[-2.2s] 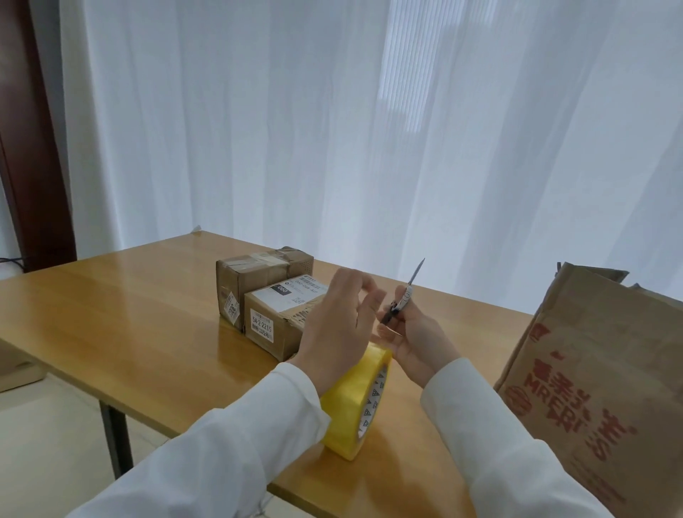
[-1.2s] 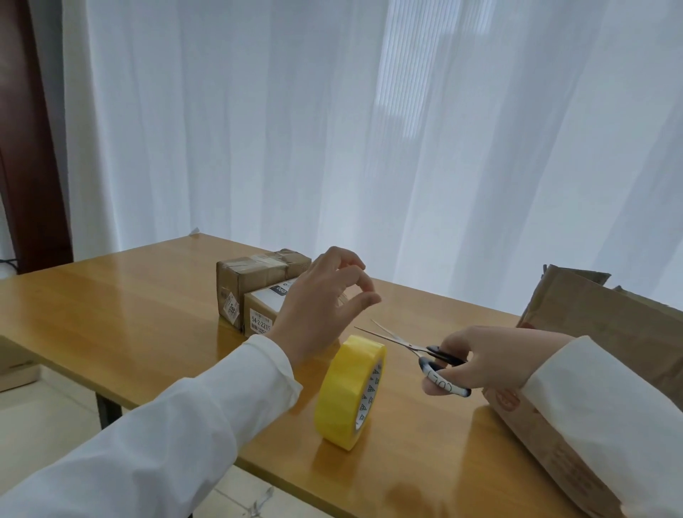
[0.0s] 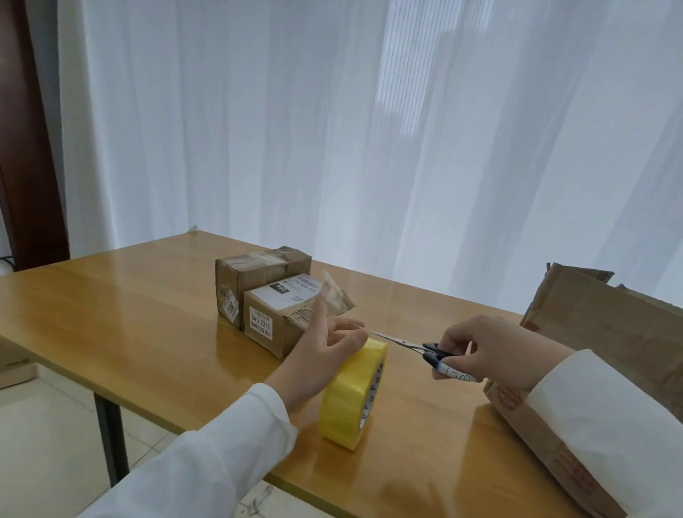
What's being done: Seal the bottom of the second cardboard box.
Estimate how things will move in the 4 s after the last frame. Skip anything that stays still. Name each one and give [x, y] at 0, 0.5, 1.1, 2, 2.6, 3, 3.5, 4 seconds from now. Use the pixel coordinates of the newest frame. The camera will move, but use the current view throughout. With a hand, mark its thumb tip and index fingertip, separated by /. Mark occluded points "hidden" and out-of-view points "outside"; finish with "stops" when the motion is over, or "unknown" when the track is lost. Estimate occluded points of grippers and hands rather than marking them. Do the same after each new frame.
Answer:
black-handled scissors: [422, 349] [408, 352] [450, 295] [421, 370] stops
yellow roll of packing tape: [353, 392] [365, 376] [392, 350] [419, 319] [449, 354] stops
cut piece of clear tape: [333, 287] [312, 314] [330, 319] [322, 317] [298, 323] [302, 305] [305, 312] [305, 319]
left hand: [372, 326]/[331, 275] [336, 301]/[313, 303] [353, 328]/[339, 311] [314, 338]/[328, 311] [306, 325]/[298, 315] [298, 283]/[300, 285] [304, 295]/[296, 310] [305, 302]/[299, 309]
right hand: [423, 367]/[431, 369] [396, 370]/[416, 392] [442, 299]/[443, 320] [399, 322]/[413, 327] [303, 321]/[315, 337] [314, 301]/[311, 315] [320, 312]/[319, 324] [318, 316]/[315, 325]

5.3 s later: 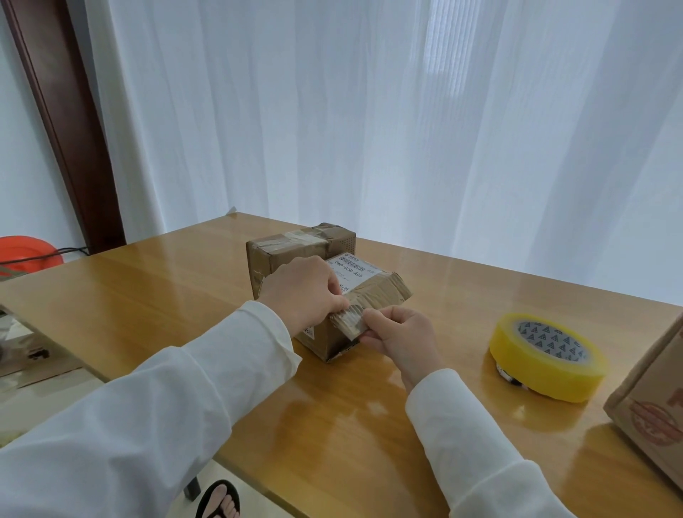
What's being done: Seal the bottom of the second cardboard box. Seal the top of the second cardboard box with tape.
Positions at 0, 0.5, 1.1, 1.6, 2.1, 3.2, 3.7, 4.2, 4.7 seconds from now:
small cardboard box with white shipping label: [344, 305] [350, 305] [350, 301] [345, 298] [343, 299] [344, 306] [347, 305] [360, 321] [358, 309]
cut piece of clear tape: [352, 316] [351, 316] [347, 322] [355, 313] [345, 316] [336, 317] [334, 309] [335, 299] [336, 288]
left hand: [350, 296]/[342, 299] [353, 296]/[336, 294] [349, 300]/[321, 282] [356, 340]/[343, 298] [335, 309]/[343, 294] [329, 309]/[332, 304] [323, 305]/[319, 304] [361, 333]/[308, 268] [316, 293]/[317, 277]
right hand: [360, 313]/[362, 324] [353, 315]/[363, 322] [346, 318]/[378, 307] [369, 301]/[396, 292] [354, 320]/[344, 293] [358, 322]/[351, 314] [357, 316]/[356, 305] [385, 292]/[381, 282] [349, 313]/[367, 293]

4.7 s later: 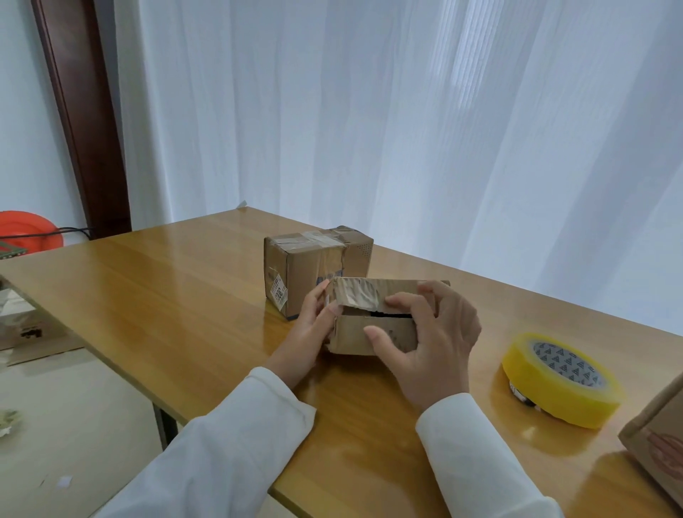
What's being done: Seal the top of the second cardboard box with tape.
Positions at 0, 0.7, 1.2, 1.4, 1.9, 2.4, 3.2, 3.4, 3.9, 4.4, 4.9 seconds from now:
yellow roll of packing tape: [561, 378] [561, 378] [561, 378] [561, 378] [561, 378] [561, 378] [556, 369] [584, 356] [639, 348] [649, 463] [679, 514]
small cardboard box with white shipping label: [382, 317] [387, 324] [394, 332] [393, 334] [396, 337] [396, 345] [409, 347] [406, 345] [425, 373] stops
cut piece of clear tape: [357, 294] [360, 277] [358, 289] [357, 289] [360, 295] [362, 300] hidden hidden hidden hidden hidden
left hand: [338, 297]/[335, 280] [357, 330]/[337, 287] [369, 339]/[345, 279] [369, 341]/[346, 281] [362, 326]/[349, 285] [366, 341]/[354, 289] [358, 329]/[349, 295] [350, 327]/[339, 298] [335, 307]/[332, 295] [466, 284]/[475, 348] [474, 349]/[471, 374]
right hand: [372, 320]/[389, 301] [355, 340]/[376, 280] [348, 352]/[355, 296] [344, 353]/[345, 298] [329, 350]/[338, 275] [354, 363]/[360, 279] [513, 378]/[537, 374] [561, 336]/[558, 351] outside/[632, 290] [634, 337]/outside [607, 346]/[661, 453]

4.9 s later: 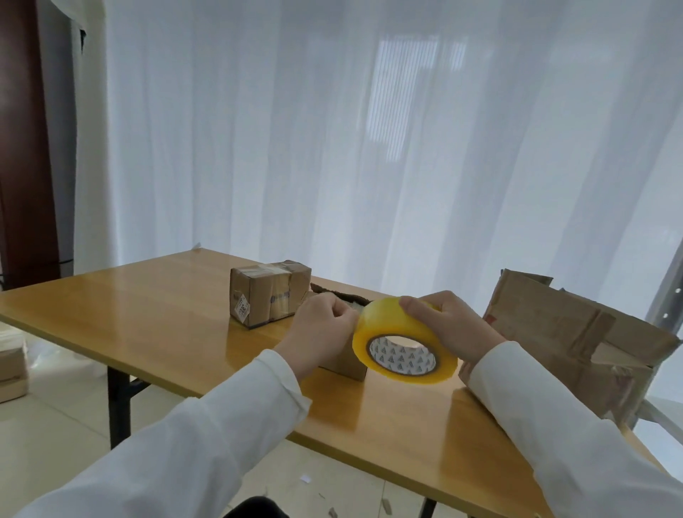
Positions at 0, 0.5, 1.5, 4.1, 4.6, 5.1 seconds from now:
yellow roll of packing tape: [406, 340] [397, 267] [366, 254] hidden hidden [424, 342]
small cardboard box with white shipping label: [347, 356] [347, 356] [347, 356] hidden hidden [356, 340]
left hand: [352, 305]/[352, 318] [319, 226]/[316, 231] [303, 260]/[300, 260] unknown
right hand: [394, 294]/[412, 330] [369, 222]/[391, 247] [347, 226]/[371, 244] unknown

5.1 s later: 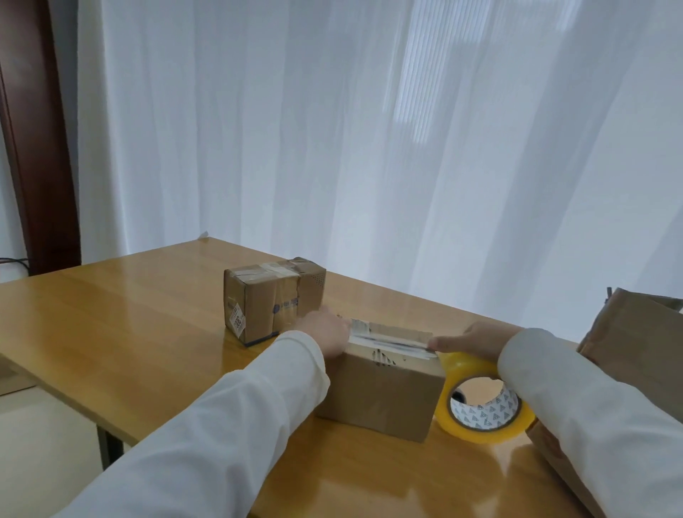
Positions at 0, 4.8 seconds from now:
yellow roll of packing tape: [486, 397] [449, 398]
small cardboard box with white shipping label: [382, 381] [352, 380]
left hand: [342, 320]/[333, 315] [375, 326]/[362, 320]

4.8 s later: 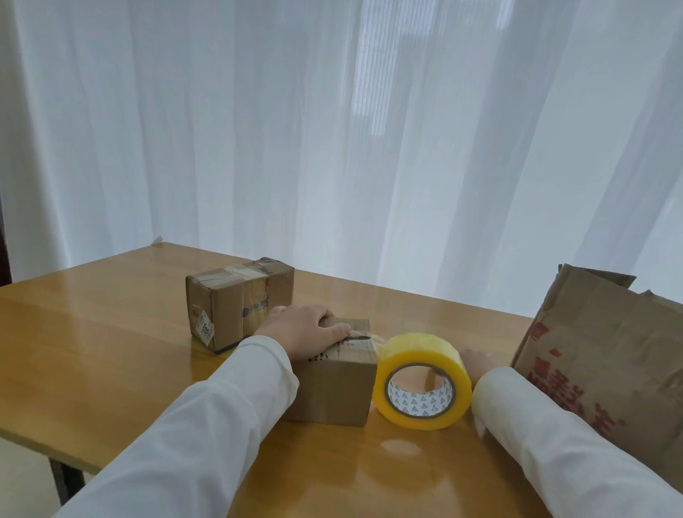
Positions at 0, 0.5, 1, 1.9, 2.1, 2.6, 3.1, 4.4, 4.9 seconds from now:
black-handled scissors: hidden hidden [432, 377] [424, 369] [425, 387] [392, 377] [389, 385] [443, 320] [486, 276]
yellow roll of packing tape: [422, 381] [422, 381] [422, 381] [422, 381] [422, 381] [422, 381] [422, 381] [432, 388] [461, 349]
left hand: [349, 321]/[334, 316] [350, 320]/[335, 315] [349, 322]/[334, 317] [350, 322]/[334, 320] [348, 322]/[333, 321] [349, 322]/[333, 317] [348, 322]/[332, 318] [364, 340]/[339, 316] [412, 282]/[392, 334]

